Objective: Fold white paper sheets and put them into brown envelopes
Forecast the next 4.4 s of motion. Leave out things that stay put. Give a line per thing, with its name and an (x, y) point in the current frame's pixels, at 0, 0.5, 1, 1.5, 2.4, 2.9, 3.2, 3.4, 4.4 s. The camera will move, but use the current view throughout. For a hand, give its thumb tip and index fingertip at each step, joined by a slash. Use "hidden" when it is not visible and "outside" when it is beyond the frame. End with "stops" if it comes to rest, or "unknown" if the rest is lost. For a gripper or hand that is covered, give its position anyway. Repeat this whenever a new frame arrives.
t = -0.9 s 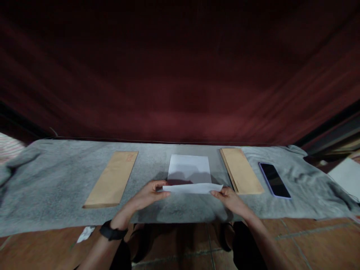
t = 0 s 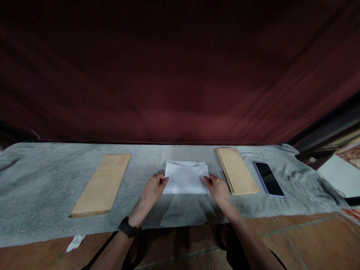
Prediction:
left hand: (167, 179)/(164, 186) (167, 175)/(166, 180) (167, 175)/(164, 177) (168, 176)/(164, 177) (182, 181)/(177, 169) (176, 177)/(172, 165) (186, 178)/(188, 165) (184, 178)/(186, 165) (168, 174)/(164, 163)
right hand: (205, 178)/(207, 182) (204, 174)/(208, 176) (205, 173)/(207, 169) (185, 185)/(185, 173) (192, 181)/(193, 170) (201, 176)/(205, 166) (184, 173)/(184, 163) (184, 173)/(184, 164) (204, 176)/(207, 165)

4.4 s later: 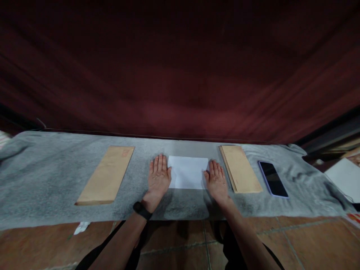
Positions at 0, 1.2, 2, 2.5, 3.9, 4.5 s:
left hand: (171, 169)/(166, 158) (180, 177)/(177, 164) (177, 169)/(174, 158) (169, 168)/(164, 162) (168, 174)/(164, 155) (190, 178)/(186, 166)
right hand: (206, 172)/(210, 162) (201, 178)/(205, 165) (198, 170)/(202, 160) (194, 179)/(196, 166) (214, 172)/(214, 166) (187, 177)/(184, 166)

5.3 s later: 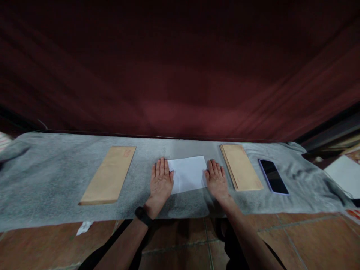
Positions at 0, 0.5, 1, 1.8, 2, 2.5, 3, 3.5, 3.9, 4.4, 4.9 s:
white paper sheet: (187, 175) (186, 175) (186, 174) (187, 175) (187, 175) (187, 175) (221, 153) (188, 180) (183, 188) (187, 184) (185, 182)
left hand: (173, 172)/(168, 161) (188, 188)/(188, 173) (177, 184)/(176, 171) (183, 175)/(183, 164) (176, 171)/(174, 160) (172, 170)/(169, 160) (178, 163)/(176, 154) (169, 160)/(175, 161) (172, 173)/(177, 163) (175, 168)/(176, 157) (171, 172)/(178, 163)
right hand: (207, 172)/(210, 162) (194, 182)/(193, 169) (208, 176)/(211, 165) (196, 173)/(197, 163) (205, 171)/(206, 163) (206, 176)/(208, 174) (240, 154)/(241, 158) (177, 196)/(176, 198) (182, 191)/(176, 186) (189, 180)/(188, 168) (193, 177)/(191, 166)

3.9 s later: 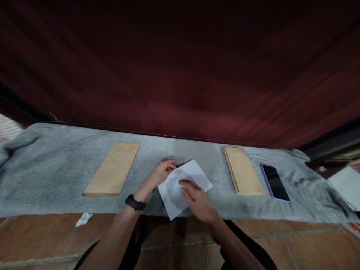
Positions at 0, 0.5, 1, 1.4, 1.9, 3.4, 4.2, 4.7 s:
white paper sheet: (184, 187) (187, 184) (186, 182) (185, 184) (185, 184) (185, 184) (187, 184) (193, 173)
left hand: (174, 172)/(179, 162) (177, 167)/(178, 156) (173, 170)/(180, 162) (173, 170)/(180, 162) (194, 183)/(189, 168) (189, 206)/(190, 185) (190, 204)/(192, 187) (188, 190)/(195, 180)
right hand: (183, 190)/(177, 184) (190, 180)/(189, 168) (194, 177)/(193, 166) (188, 181)/(186, 170) (187, 185)/(184, 171) (207, 182)/(208, 172) (204, 185)/(206, 188) (204, 184)/(204, 182)

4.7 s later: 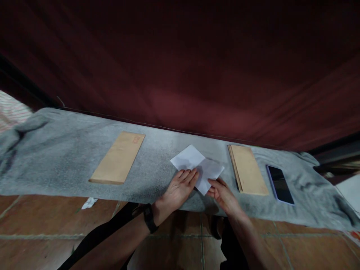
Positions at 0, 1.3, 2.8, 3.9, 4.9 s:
left hand: (191, 184)/(199, 175) (190, 189)/(203, 184) (181, 187)/(179, 190) (181, 167)/(178, 168) (181, 165)/(177, 162)
right hand: (208, 180)/(207, 177) (217, 182)/(213, 173) (205, 191)/(201, 191) (204, 176)/(206, 178) (189, 179)/(190, 166)

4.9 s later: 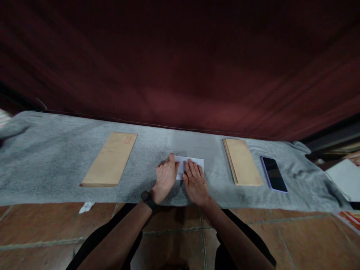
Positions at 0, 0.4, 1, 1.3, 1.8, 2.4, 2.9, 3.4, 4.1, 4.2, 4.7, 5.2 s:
left hand: (176, 162)/(173, 159) (194, 177)/(191, 161) (185, 175)/(182, 160) (185, 174)/(182, 160) (183, 176)/(187, 161) (179, 169)/(177, 157) (184, 174)/(188, 162) (181, 170)/(179, 157) (183, 174)/(180, 158) (183, 174)/(180, 158) (182, 175)/(185, 162) (185, 184)/(187, 169)
right hand: (185, 176)/(185, 163) (188, 178)/(185, 164) (201, 177)/(202, 164) (205, 174)/(208, 161) (185, 178)/(188, 165) (197, 176)/(200, 164) (189, 174)/(189, 162) (196, 172)/(199, 160) (202, 172)/(204, 159) (194, 177)/(195, 163) (187, 189)/(190, 172) (196, 187)/(197, 171)

